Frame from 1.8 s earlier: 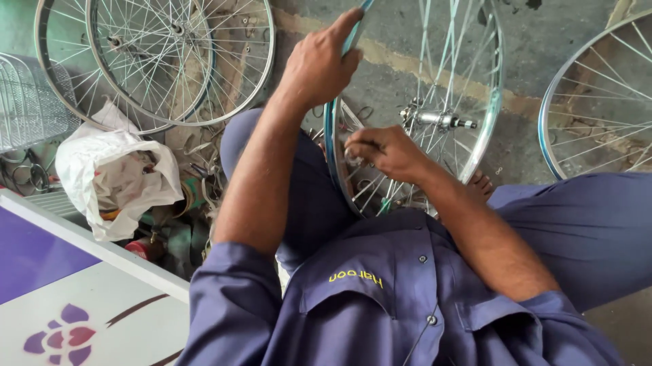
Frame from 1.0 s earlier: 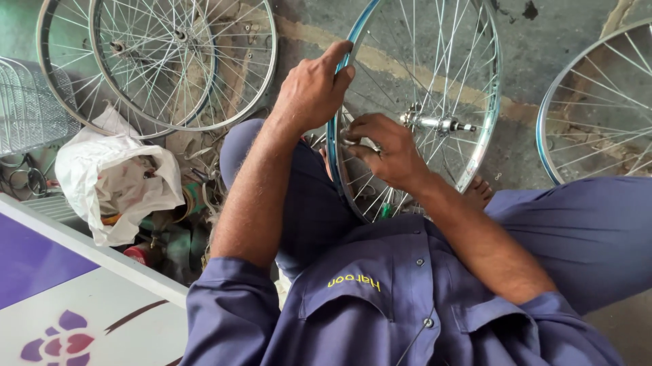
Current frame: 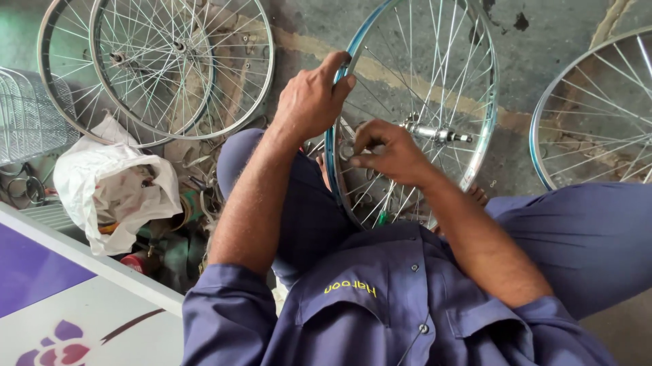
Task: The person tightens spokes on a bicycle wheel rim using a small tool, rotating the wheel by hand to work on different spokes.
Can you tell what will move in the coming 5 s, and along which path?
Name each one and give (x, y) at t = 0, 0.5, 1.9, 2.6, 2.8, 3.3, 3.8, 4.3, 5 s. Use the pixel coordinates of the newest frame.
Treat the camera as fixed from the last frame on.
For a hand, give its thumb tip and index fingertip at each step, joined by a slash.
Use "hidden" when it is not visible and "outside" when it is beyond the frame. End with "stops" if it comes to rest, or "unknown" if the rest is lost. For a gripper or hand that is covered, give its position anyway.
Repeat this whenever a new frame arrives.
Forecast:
small round metal spoke wrench: (348, 150) (352, 151) (353, 152) (352, 153) (352, 150) (353, 155) (352, 150) (361, 166) (348, 149)
left hand: (352, 78)/(345, 60) (357, 80)/(350, 58) (359, 81)/(352, 56) (358, 81)/(351, 55) (358, 82)/(351, 57) (358, 83)/(351, 60) (356, 81)/(348, 59) (350, 87)/(342, 39) (349, 82)/(342, 55)
right hand: (348, 163)/(352, 149) (345, 166)/(349, 142) (347, 162)/(343, 141) (351, 173)/(347, 141) (349, 160)/(351, 143) (350, 165)/(358, 144) (344, 158)/(346, 141) (356, 171)/(353, 162) (339, 161)/(340, 140)

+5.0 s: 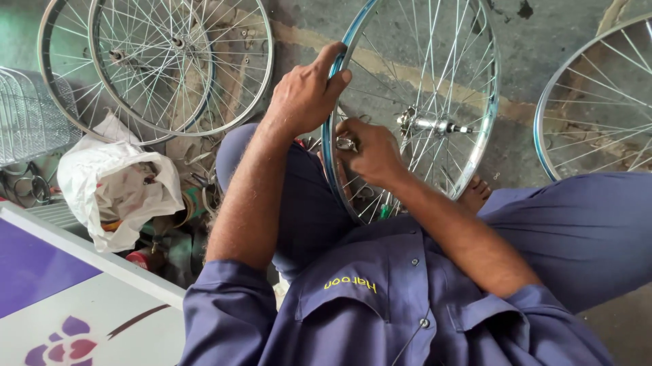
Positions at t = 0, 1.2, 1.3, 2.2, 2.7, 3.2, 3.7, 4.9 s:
small round metal spoke wrench: (346, 143) (352, 144) (350, 144) (352, 144) (351, 144) (347, 145) (364, 132) (351, 130)
left hand: (346, 75)/(338, 48) (353, 78)/(344, 50) (355, 77)/(345, 49) (357, 77)/(347, 49) (355, 77)/(347, 48) (364, 53)/(354, 26) (343, 95)/(334, 57) (349, 77)/(343, 54)
right hand: (338, 156)/(339, 135) (345, 149)/(352, 139) (346, 150)/(352, 137) (346, 151)/(354, 140) (341, 157)/(334, 140) (343, 155)/(341, 137) (366, 143)/(366, 129) (342, 144)/(356, 124)

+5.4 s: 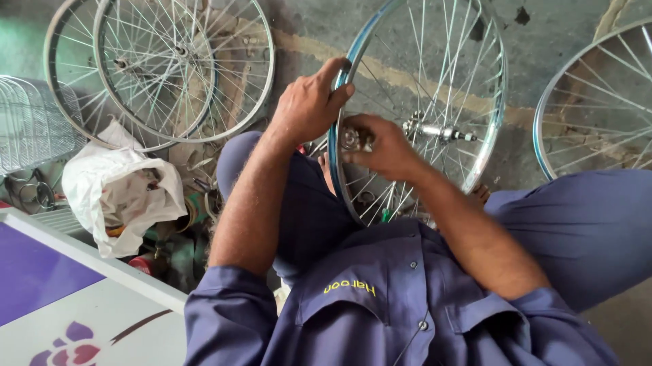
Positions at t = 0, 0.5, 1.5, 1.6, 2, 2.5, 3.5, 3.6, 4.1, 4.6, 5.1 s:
bicycle wheel with blue and silver rim: (423, 119) (422, 122) (423, 121) (422, 120) (422, 121) (423, 120) (411, 119) (408, 121) (405, 121) (410, 119) (415, 118)
small round metal spoke wrench: (352, 140) (350, 138) (353, 142) (352, 141) (349, 142) (353, 141) (351, 172) (356, 169) (340, 148) (344, 150) (347, 147)
left hand: (351, 86)/(344, 65) (351, 93)/(345, 72) (354, 92)/(349, 67) (355, 92)/(349, 69) (355, 92)/(349, 67) (355, 93)/(348, 66) (347, 81)/(341, 43) (345, 86)/(338, 53) (339, 67)/(338, 58) (344, 72)/(340, 56) (346, 70)/(343, 52)
right hand: (345, 157)/(345, 127) (353, 148)/(360, 144) (344, 148)/(352, 129) (343, 144)/(348, 128) (343, 144)/(347, 134) (349, 144)/(347, 129) (352, 179)/(350, 172) (360, 180)/(353, 166) (351, 155)/(345, 144) (341, 153)/(347, 138) (343, 150)/(347, 141)

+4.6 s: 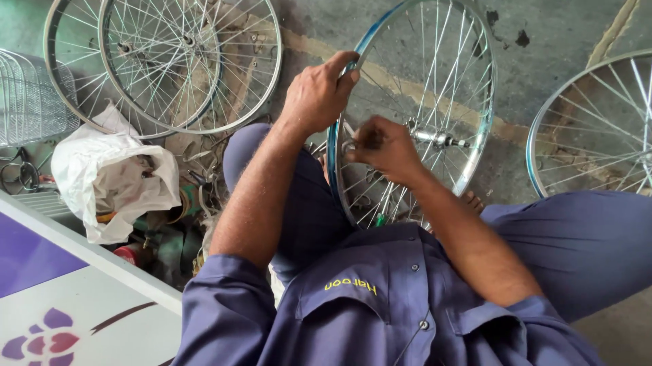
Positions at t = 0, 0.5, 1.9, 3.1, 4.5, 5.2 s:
small round metal spoke wrench: (349, 148) (352, 147) (354, 151) (351, 149) (362, 139) (349, 144)
right hand: (346, 151)/(353, 137) (348, 149)/(353, 140) (347, 162)/(344, 146) (347, 157)/(348, 140) (362, 155)/(364, 139) (351, 153)/(356, 137)

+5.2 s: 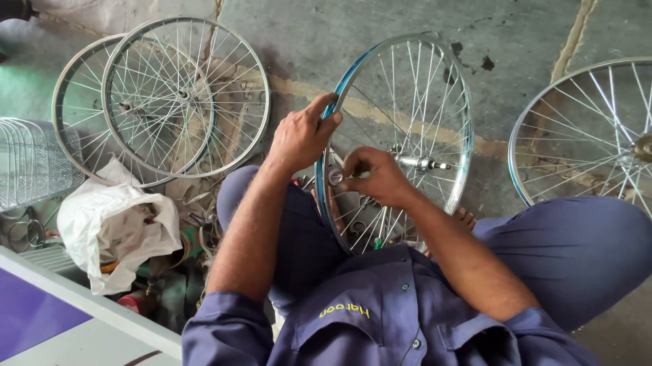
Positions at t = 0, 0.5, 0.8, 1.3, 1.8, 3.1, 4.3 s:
left hand: (339, 115)/(334, 96) (343, 116)/(337, 96) (344, 117)/(339, 98) (344, 116)/(337, 96) (345, 120)/(340, 98) (346, 121)/(339, 98) (352, 98)/(345, 74)
right hand: (337, 185)/(342, 169) (337, 189)/(338, 163) (337, 188)/(341, 170) (343, 182)/(344, 174) (341, 187)/(350, 170) (338, 182)/(340, 173) (336, 190)/(329, 179)

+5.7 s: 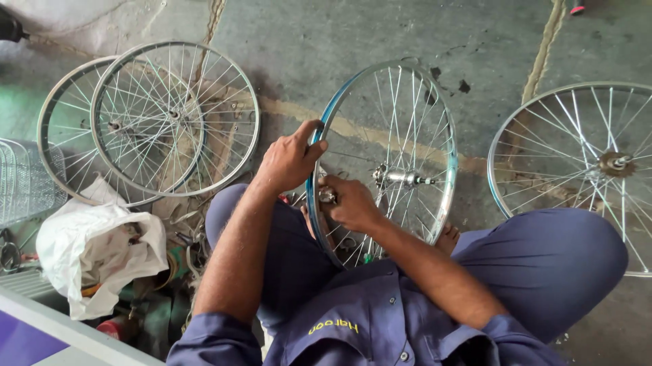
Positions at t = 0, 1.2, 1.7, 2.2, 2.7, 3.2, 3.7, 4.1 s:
bicycle wheel with blue and silver rim: (386, 169) (387, 168) (389, 170) (388, 171) (387, 171) (387, 170) (389, 169) (374, 163)
small round metal spoke wrench: (327, 195) (328, 192) (333, 193) (331, 201) (329, 193) (330, 197) (329, 193) (332, 215)
left hand: (323, 143)/(318, 125) (326, 145)/(320, 126) (331, 147)/(324, 128) (330, 149)/(323, 131) (328, 150)/(321, 130) (329, 149)/(322, 128) (329, 147)/(321, 127) (327, 121)/(318, 96)
right hand: (321, 205)/(320, 187) (332, 201)/(329, 192) (336, 195)/(329, 187) (324, 212)/(328, 196) (328, 215)/(332, 199) (332, 207)/(321, 193) (331, 211)/(332, 197) (333, 227)/(325, 213)

